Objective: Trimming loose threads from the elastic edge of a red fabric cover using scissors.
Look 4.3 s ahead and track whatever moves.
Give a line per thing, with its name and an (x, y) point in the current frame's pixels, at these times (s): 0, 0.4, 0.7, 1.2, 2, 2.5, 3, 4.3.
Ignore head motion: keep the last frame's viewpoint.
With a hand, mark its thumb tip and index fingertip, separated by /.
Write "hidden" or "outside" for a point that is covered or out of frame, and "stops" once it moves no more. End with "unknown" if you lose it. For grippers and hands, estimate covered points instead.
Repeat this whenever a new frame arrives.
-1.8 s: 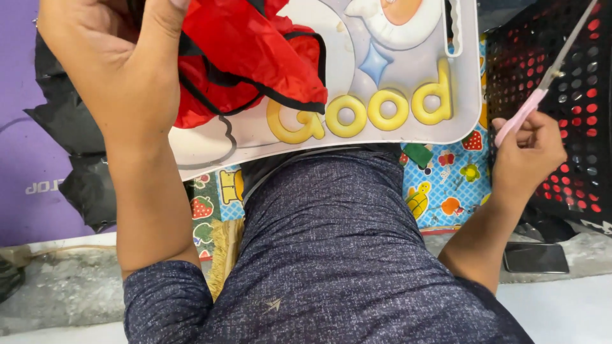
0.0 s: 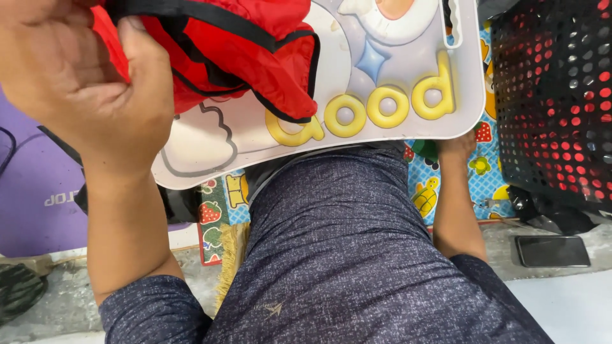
red fabric cover with black elastic edge: (229, 53) (228, 73) (267, 72) (273, 47) outside outside (245, 3) outside
left hand: (112, 19)/outside (76, 21)/outside (118, 23)/(127, 14) (55, 50)/(6, 32) (115, 63)/(69, 20) (116, 107)/(50, 79) (230, 206)/(215, 199) (251, 227)/(246, 219)
right hand: (460, 129)/(466, 128) (529, 94)/(528, 102) (339, 103)/(364, 57) (547, 0)/(557, 26) outside (446, 36)/outside (424, 41)/(435, 2) (428, 16)/outside

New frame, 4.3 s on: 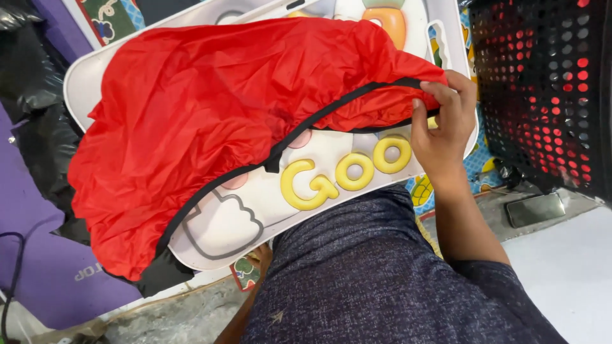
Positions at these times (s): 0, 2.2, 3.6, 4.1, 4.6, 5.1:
red fabric cover with black elastic edge: (225, 110) (231, 122) (226, 110) (230, 113) (233, 114) (236, 110)
right hand: (421, 96)/(426, 88) (407, 149)/(423, 116) (403, 149)/(407, 141) (404, 118)/(401, 96) (391, 75)/(395, 68) (398, 153)/(416, 111)

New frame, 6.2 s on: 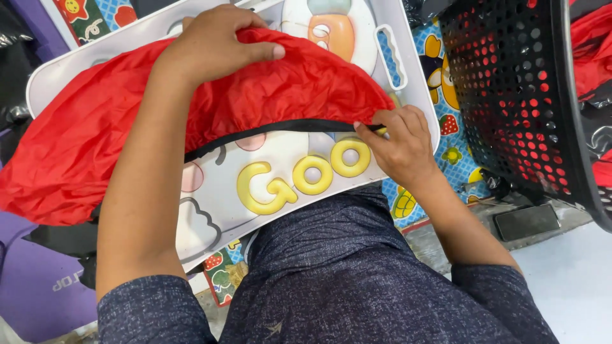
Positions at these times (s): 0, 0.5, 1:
red fabric cover with black elastic edge: (206, 105) (227, 96) (180, 101)
left hand: (281, 49)/(267, 36) (293, 10)/(272, 7) unknown
right hand: (361, 123)/(358, 124) (356, 128)/(362, 122) (362, 121)/(380, 106)

